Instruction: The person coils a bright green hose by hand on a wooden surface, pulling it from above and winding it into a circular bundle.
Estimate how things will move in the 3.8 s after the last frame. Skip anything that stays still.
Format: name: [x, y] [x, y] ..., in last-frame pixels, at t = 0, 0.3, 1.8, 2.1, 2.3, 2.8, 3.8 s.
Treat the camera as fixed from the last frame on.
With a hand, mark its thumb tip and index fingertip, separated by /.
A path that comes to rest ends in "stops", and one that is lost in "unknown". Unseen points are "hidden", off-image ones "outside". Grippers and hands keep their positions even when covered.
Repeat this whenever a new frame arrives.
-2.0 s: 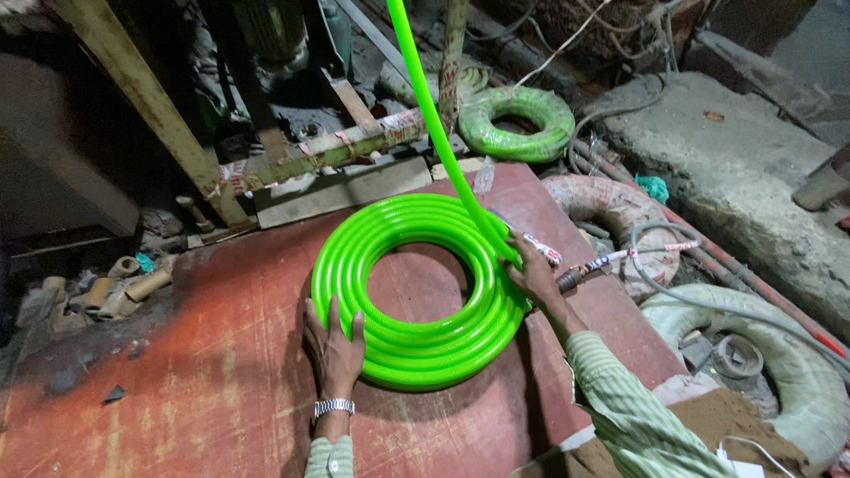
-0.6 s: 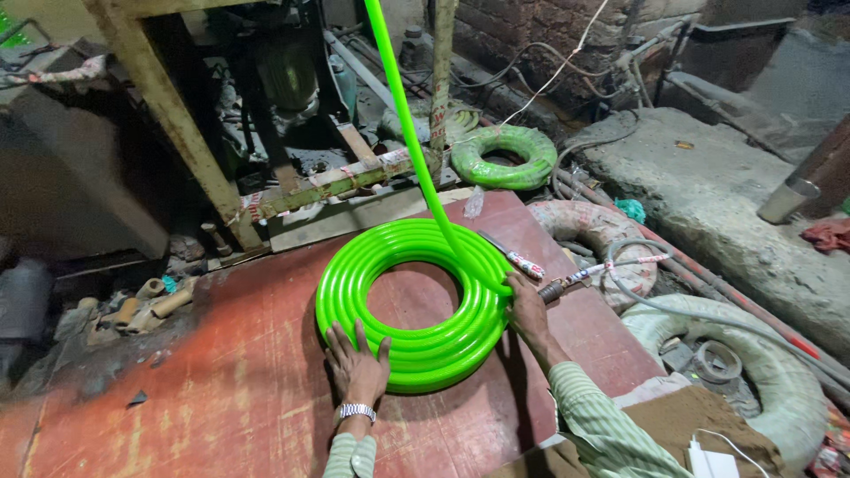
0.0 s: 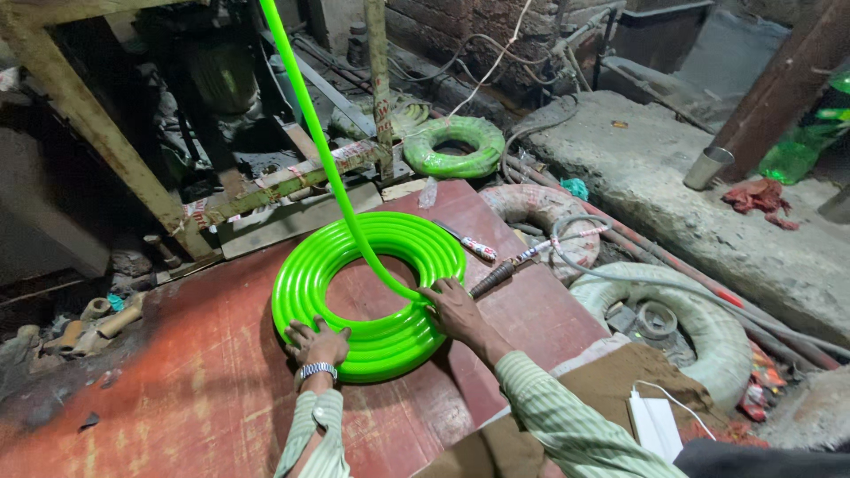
left hand: [347, 324]/[314, 316] [346, 325]/[313, 315] [353, 327]/[305, 308] [327, 314]/[308, 320] [311, 276]/[301, 305] [307, 263]/[312, 275] [275, 300]/[264, 302]
right hand: [425, 308]/[415, 288] [426, 308]/[413, 293] [427, 312]/[414, 305] [425, 313]/[415, 306] [426, 315]/[416, 308] [428, 313]/[413, 304] [445, 323]/[436, 309]

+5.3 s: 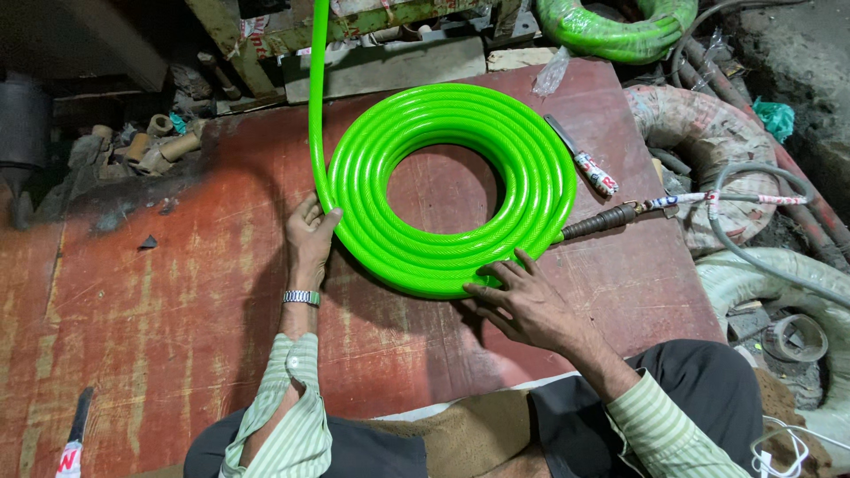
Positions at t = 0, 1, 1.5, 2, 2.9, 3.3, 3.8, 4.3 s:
left hand: [342, 208]/[318, 191] [343, 211]/[336, 179] [341, 213]/[343, 176] [342, 212]/[337, 183] stops
right hand: [479, 313]/[466, 292] outside unknown

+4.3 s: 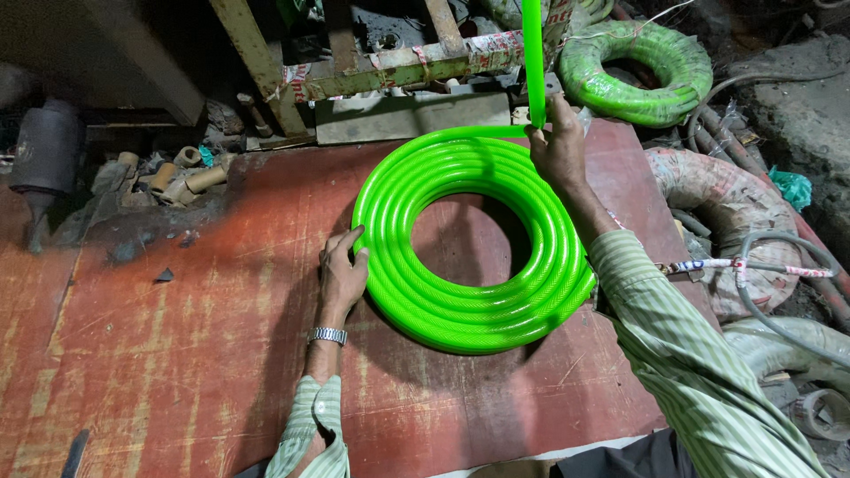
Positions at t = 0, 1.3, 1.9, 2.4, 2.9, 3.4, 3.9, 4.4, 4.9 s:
right hand: [531, 128]/[540, 104] [611, 66]/[625, 43] [602, 121]/[617, 94] [598, 166]/[612, 138] [599, 187]/[613, 163] [592, 195]/[603, 173] [587, 225]/[596, 203] [593, 251]/[601, 223] [592, 262]/[594, 234]

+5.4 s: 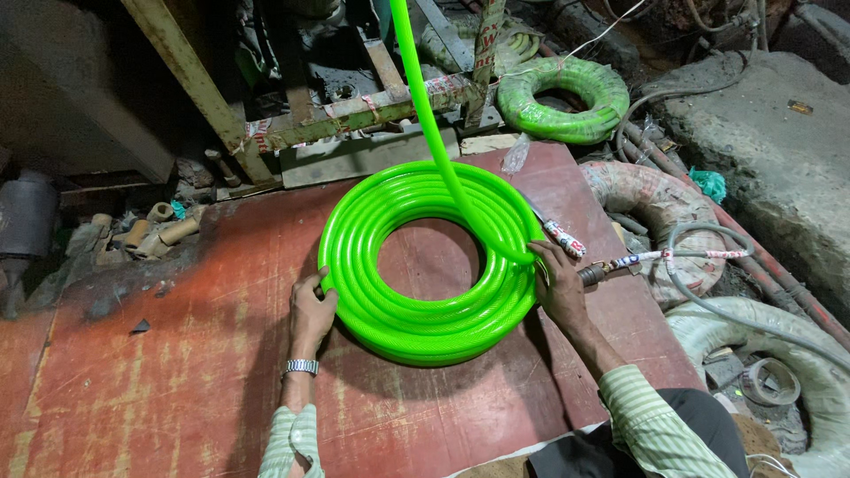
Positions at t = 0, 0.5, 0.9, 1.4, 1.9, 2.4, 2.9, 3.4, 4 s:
left hand: [332, 293]/[324, 268] [333, 290]/[323, 267] [371, 207]/[350, 201] [388, 255]/[380, 239] [365, 277]/[370, 263] [361, 281]/[366, 270] [364, 281]/[359, 265] [370, 284]/[365, 272] [371, 285]/[362, 283]
right hand: [536, 268]/[525, 244] [535, 267]/[524, 245] [534, 271]/[524, 247] [529, 273]/[519, 253] [538, 258]/[525, 240] [536, 258]/[519, 243] [531, 273]/[519, 253] [533, 284]/[530, 255] [471, 332]/[459, 316]

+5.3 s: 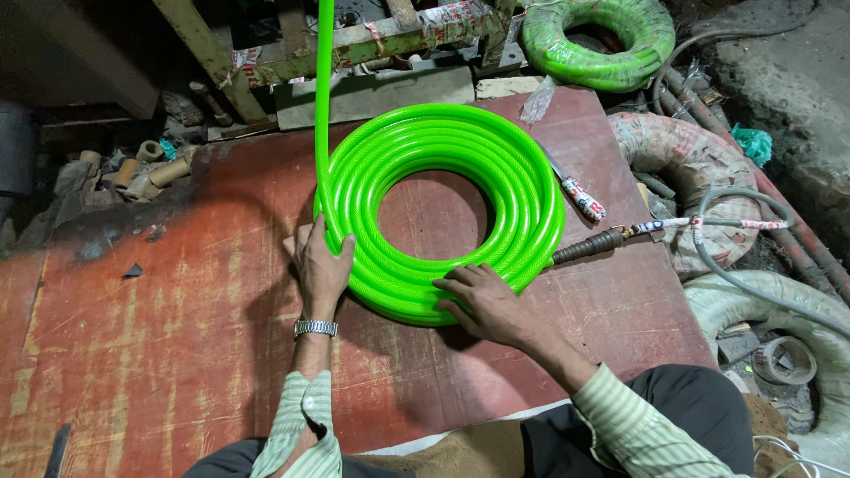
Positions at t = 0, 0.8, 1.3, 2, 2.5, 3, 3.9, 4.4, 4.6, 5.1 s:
left hand: [352, 239]/[321, 214] [353, 239]/[323, 214] [340, 185]/[323, 183] [353, 204]/[381, 179] [331, 203]/[342, 155] [338, 196]/[344, 179] [339, 198]/[341, 189] [341, 203]/[342, 184] [341, 204]/[343, 183] [349, 176]/[357, 161]
right hand: [438, 308]/[437, 289] [426, 323]/[422, 291] [426, 321]/[420, 292] [420, 265]/[426, 244] unknown

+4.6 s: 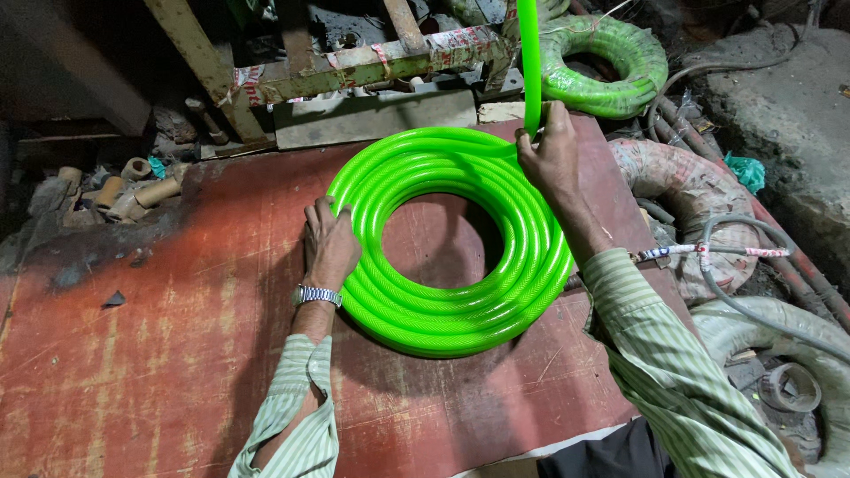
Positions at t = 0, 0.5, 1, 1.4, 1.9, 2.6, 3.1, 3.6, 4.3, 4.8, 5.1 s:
bright green hose: [442, 170] [450, 171] [450, 170] [451, 169] [451, 172] [457, 173] [457, 173] [458, 174] [460, 175] [467, 181] [467, 181]
left hand: [345, 232]/[347, 210] [353, 201]/[361, 187] [348, 203]/[361, 185] [349, 206]/[361, 182] [299, 211]/[309, 188] [358, 269]/[348, 235] [366, 284]/[346, 238] [368, 286]/[347, 242] [367, 286]/[346, 242] [402, 312]/[388, 282] [464, 366]/[473, 320]
right hand: [523, 130]/[539, 113] [526, 141]/[543, 130] [538, 138]/[557, 134] [539, 147]/[559, 145] [555, 155]/[588, 125] [559, 202]/[575, 181] [555, 223]/[570, 204] [556, 237]/[563, 218] [557, 245]/[561, 230] [557, 251]/[563, 236] [556, 252]/[560, 237]

